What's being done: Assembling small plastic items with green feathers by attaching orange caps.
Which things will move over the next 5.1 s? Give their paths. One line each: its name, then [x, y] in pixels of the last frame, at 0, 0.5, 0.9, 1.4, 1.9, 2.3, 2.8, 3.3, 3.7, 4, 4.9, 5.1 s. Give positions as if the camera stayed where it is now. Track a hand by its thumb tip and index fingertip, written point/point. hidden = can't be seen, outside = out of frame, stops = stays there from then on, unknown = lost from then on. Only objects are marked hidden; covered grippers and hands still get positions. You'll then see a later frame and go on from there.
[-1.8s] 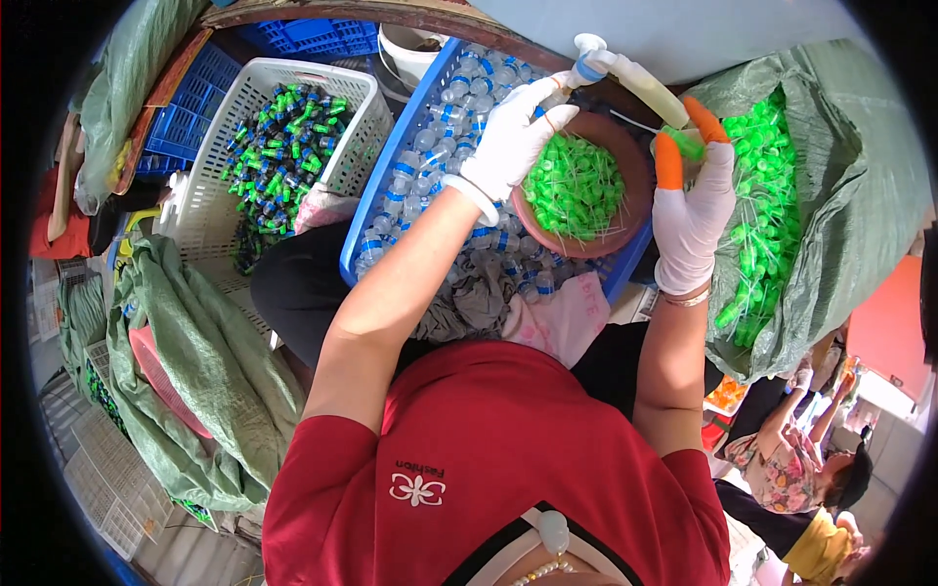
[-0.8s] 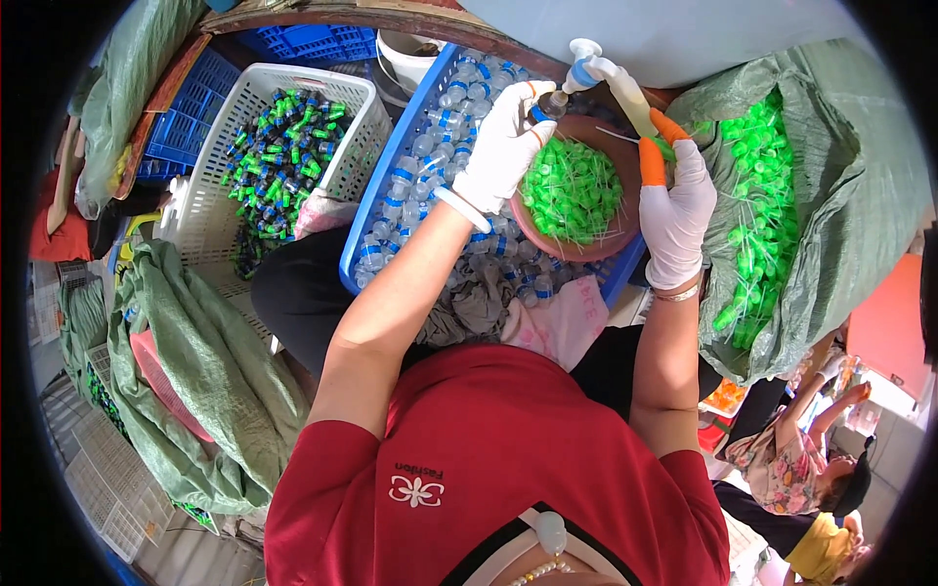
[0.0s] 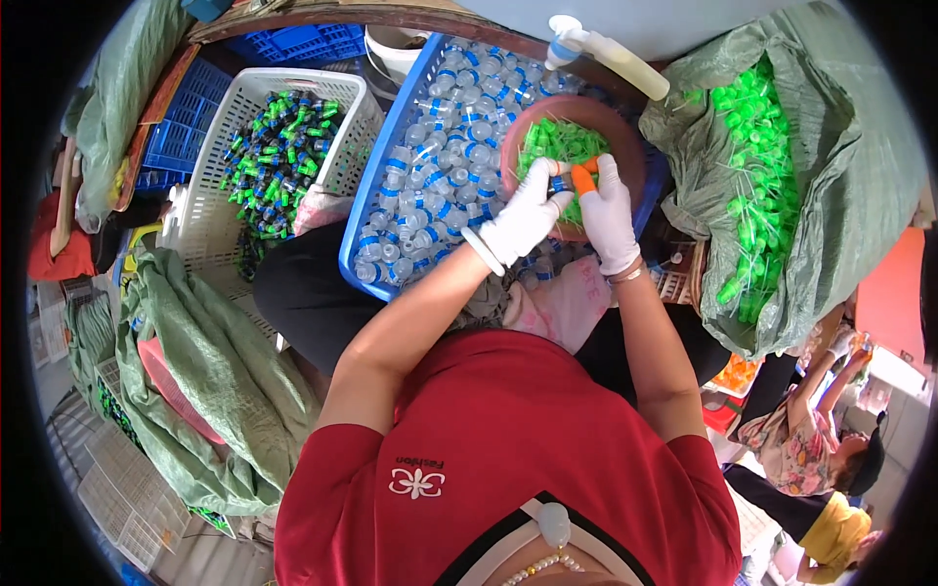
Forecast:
small blue-labeled bottle: [561, 182] [544, 199] [535, 209] [423, 141] hidden hidden hidden hidden hidden hidden hidden hidden
green cap with tube: [591, 179] [566, 199] [564, 210] [449, 132] hidden hidden hidden hidden hidden hidden hidden hidden
small blue-labeled bottle: hidden hidden hidden hidden hidden [527, 93] [535, 87] [536, 86] [539, 126] [558, 181] [494, 216] hidden
green cap with tube: hidden hidden hidden hidden hidden [637, 141] [651, 114] [649, 116] [627, 133] [591, 180] [517, 215] hidden
left hand: [568, 203]/[567, 170] [547, 210]/[554, 181] [534, 224]/[546, 199] [433, 158]/[429, 129] [483, 164]/[479, 140] [536, 113]/[533, 73] [545, 103]/[541, 70] [543, 104]/[541, 70] [537, 141]/[543, 105] [562, 202]/[569, 162] [492, 226]/[499, 200] [352, 146]/[346, 126]
right hand: [577, 178]/[583, 166] [569, 198]/[560, 196] [560, 223]/[567, 196] [583, 185]/[591, 175] [592, 185]/[593, 169] [623, 148]/[629, 124] [636, 113]/[642, 91] [639, 111]/[643, 85] [617, 137]/[627, 112] [576, 179]/[583, 165] [550, 236]/[549, 221] [593, 188]/[598, 178]

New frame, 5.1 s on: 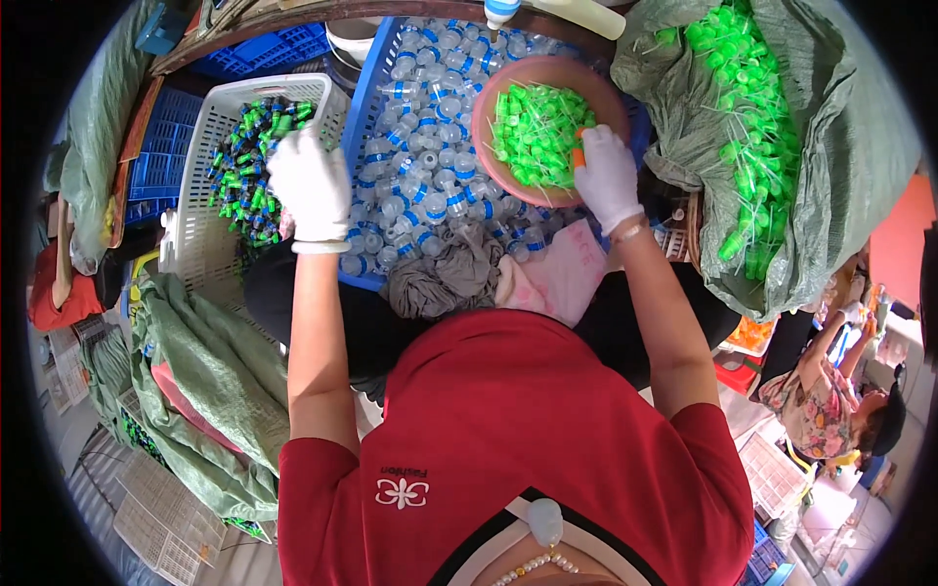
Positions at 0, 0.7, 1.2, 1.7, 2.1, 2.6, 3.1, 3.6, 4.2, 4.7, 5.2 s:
small blue-labeled bottle: hidden [484, 65] [498, 46] [497, 48] [496, 48] [518, 118] [535, 147] [515, 189] hidden hidden hidden
green cap with tube: hidden [600, 108] [628, 66] [626, 67] [627, 65] [572, 109] [565, 143] [544, 187] hidden hidden hidden
small blue-labeled bottle: hidden hidden hidden hidden hidden hidden hidden hidden hidden [453, 100] [491, 50]
left hand: [319, 144]/[309, 125] [462, 78]/[467, 53] [505, 62]/[500, 30] [507, 62]/[502, 31] [503, 61]/[499, 31] [522, 134]/[525, 97] [541, 166]/[543, 134] [521, 206]/[528, 180] [431, 141]/[436, 117] [459, 121]/[453, 86] [507, 62]/[492, 25]
right hand: [578, 150]/[582, 140] [584, 115]/[587, 93] [607, 64]/[611, 36] [606, 65]/[608, 39] [605, 61]/[610, 37] [561, 108]/[564, 85] [561, 153]/[559, 146] [538, 191]/[536, 175] [559, 132]/[553, 117] [574, 128]/[570, 113] [618, 75]/[610, 41]

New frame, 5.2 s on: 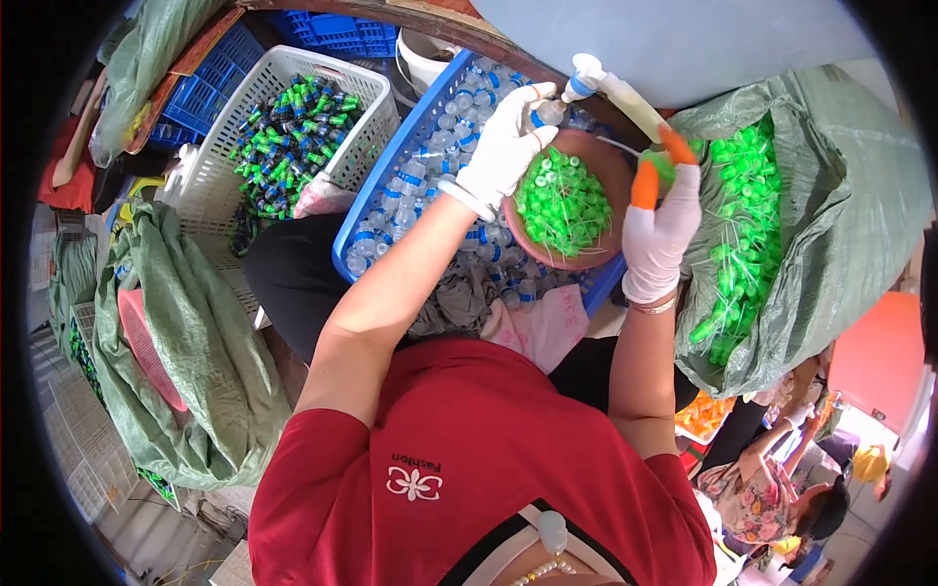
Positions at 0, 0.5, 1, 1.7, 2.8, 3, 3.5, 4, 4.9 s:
small blue-labeled bottle: [547, 113] [551, 113] [547, 117] [571, 220] hidden hidden hidden hidden hidden
green cap with tube: [658, 166] [651, 158] [656, 158] [603, 218] hidden hidden hidden hidden hidden
small blue-labeled bottle: hidden hidden hidden hidden hidden hidden [503, 143] [547, 114] [549, 115]
green cap with tube: hidden hidden hidden hidden hidden hidden [581, 190] [655, 157] [648, 161]
left hand: [557, 128]/[555, 92] [557, 133]/[558, 104] [552, 135]/[552, 106] [576, 238]/[581, 208] [449, 204]/[461, 191] [447, 204]/[460, 186] [505, 163]/[509, 132] [551, 130]/[547, 92] [553, 138]/[552, 102]
right hand: [647, 168]/[650, 138] [644, 159]/[648, 130] [647, 159]/[655, 128] [584, 218]/[590, 206] [577, 192]/[578, 180] [577, 196]/[579, 181] [575, 194]/[579, 178] [650, 156]/[662, 131] [640, 160]/[646, 133]

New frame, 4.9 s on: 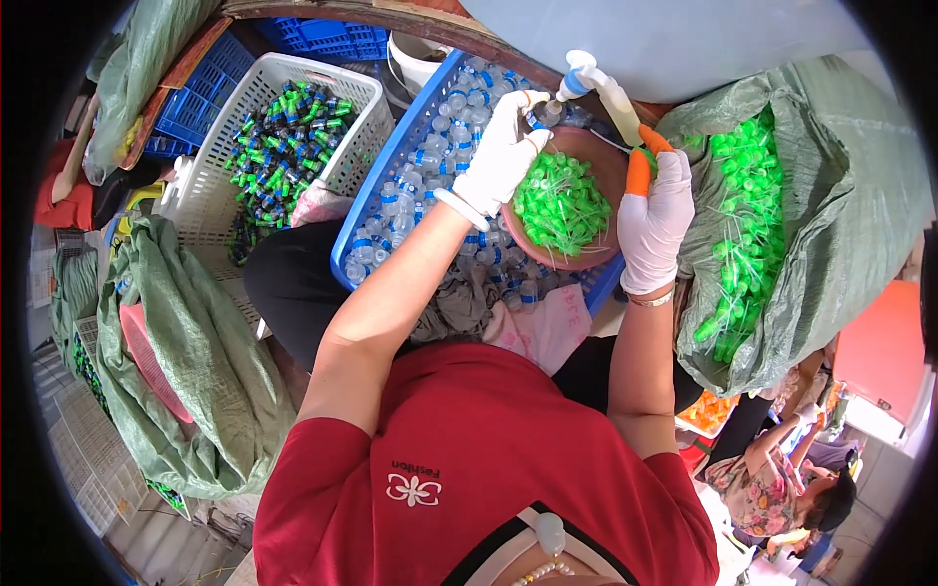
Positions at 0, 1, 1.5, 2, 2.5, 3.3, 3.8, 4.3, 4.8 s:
white dispenser tap lever: [619, 108] [637, 111] [637, 111] [637, 111] [637, 111] [619, 107] [619, 108] [640, 107] [640, 107]
small blue-labeled bottle: [544, 114] [522, 214] [505, 270] hidden hidden hidden hidden hidden hidden
green cap with tube: [646, 160] [548, 212] [528, 273] hidden hidden hidden hidden hidden hidden
small blue-labeled bottle: hidden hidden hidden hidden [484, 150] [545, 115] [545, 116] [538, 198] [527, 255]
green cap with tube: hidden hidden hidden hidden [608, 198] [649, 158] [649, 157] [579, 201] [550, 246]
left hand: [549, 138]/[547, 102] [529, 230]/[542, 208] [508, 281]/[520, 253] [453, 183]/[460, 170] [501, 161]/[498, 143] [555, 135]/[551, 99] [554, 136]/[552, 100] [544, 215]/[557, 183] [526, 261]/[532, 239]
right hand: [638, 159]/[644, 131] [542, 223]/[548, 209] [528, 275]/[532, 265] [552, 210]/[555, 199] [585, 200]/[604, 187] [634, 155]/[642, 131] [637, 153]/[642, 127] [584, 205]/[592, 183] [537, 251]/[542, 235]

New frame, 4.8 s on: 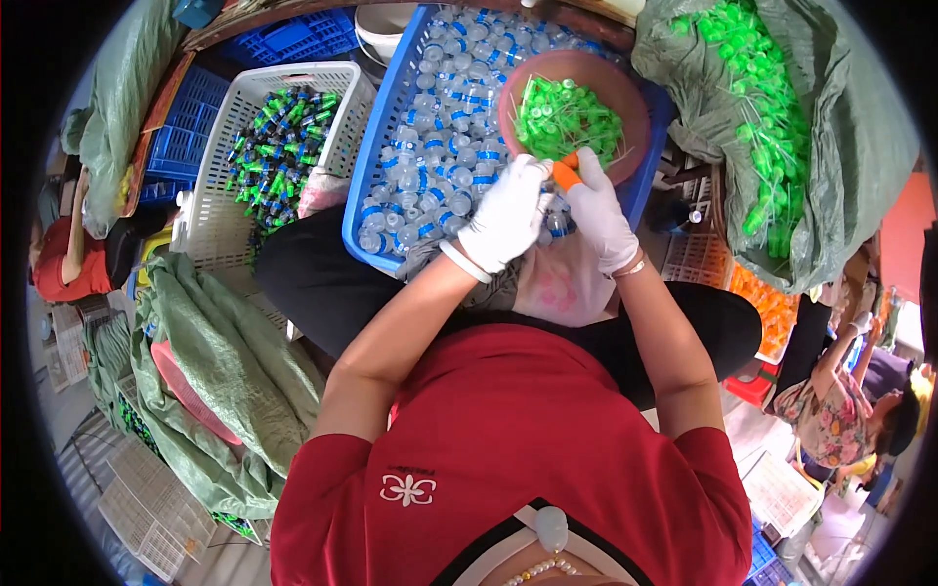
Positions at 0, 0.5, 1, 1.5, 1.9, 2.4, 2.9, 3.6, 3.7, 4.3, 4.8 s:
white dispenser tap lever: [616, 4] [616, 4] [616, 4] [616, 4] outside [592, 2] outside outside outside outside hidden
small blue-labeled bottle: [544, 182] [524, 216] hidden hidden hidden hidden hidden hidden hidden hidden hidden
green cap with tube: [564, 163] [548, 217] hidden hidden hidden hidden hidden hidden hidden hidden hidden
small blue-labeled bottle: hidden hidden hidden [474, 71] [521, 31] [523, 32] [524, 33] [530, 112] [537, 110] [546, 154] [534, 179]
green cap with tube: hidden hidden hidden [580, 100] [640, 28] [634, 37] [634, 36] [604, 94] [641, 97] [564, 148] [560, 181]
left hand: [545, 189]/[544, 163] [531, 235]/[534, 207] [383, 147]/[393, 127] [495, 81]/[491, 67] [538, 45]/[530, 12] [527, 55]/[518, 17] [527, 53]/[518, 16] [541, 138]/[549, 105] [535, 125]/[540, 94] [545, 157]/[553, 121] [535, 193]/[543, 168]
right hand: [555, 178]/[556, 161] [553, 224]/[547, 204] [534, 142]/[531, 123] [576, 110]/[576, 92] [625, 36]/[626, 7] [622, 36]/[619, 12] [621, 38]/[619, 11] [587, 95]/[596, 78] [620, 94]/[636, 81] [563, 142]/[569, 137] [570, 183]/[573, 162]

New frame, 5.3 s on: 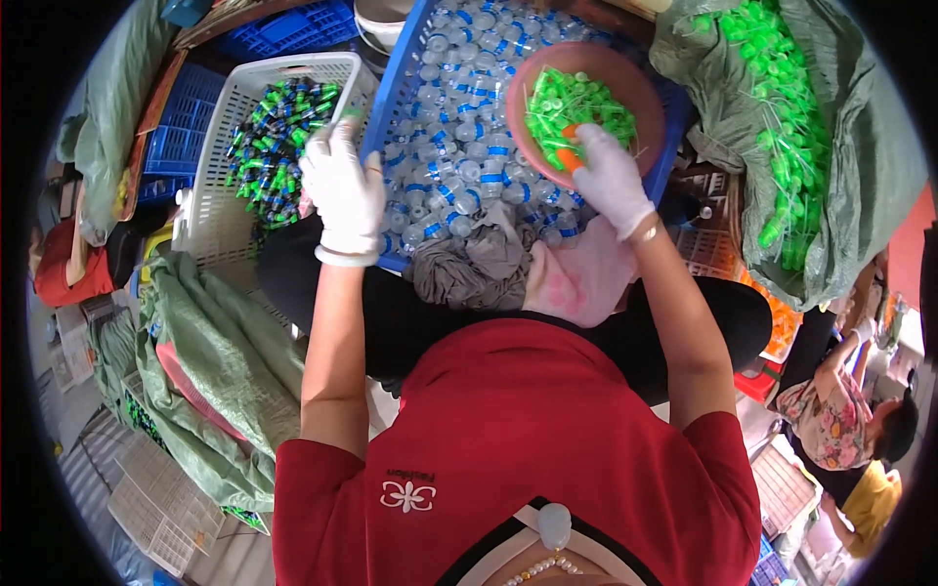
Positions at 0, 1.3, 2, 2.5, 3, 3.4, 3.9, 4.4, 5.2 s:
small blue-labeled bottle: hidden [533, 27] [524, 30] [548, 81] [566, 112] [554, 158] [523, 206] hidden hidden
green cap with tube: hidden [650, 48] [664, 46] [608, 68] [608, 99] [593, 160] [555, 202] hidden hidden
left hand: [388, 151]/[386, 120] [547, 48]/[533, 14] [538, 49]/[526, 17] [550, 103]/[554, 63] [566, 149]/[579, 112] [555, 177]/[561, 137] [527, 216]/[537, 189] [443, 141]/[456, 126] [545, 40]/[531, 2]
right hand: [562, 153]/[564, 133] [622, 53]/[640, 14] [631, 50]/[660, 9] [590, 80]/[605, 42] [584, 99]/[588, 76] [580, 156]/[578, 147] [546, 210]/[552, 187] [544, 136]/[544, 117] [642, 33]/outside

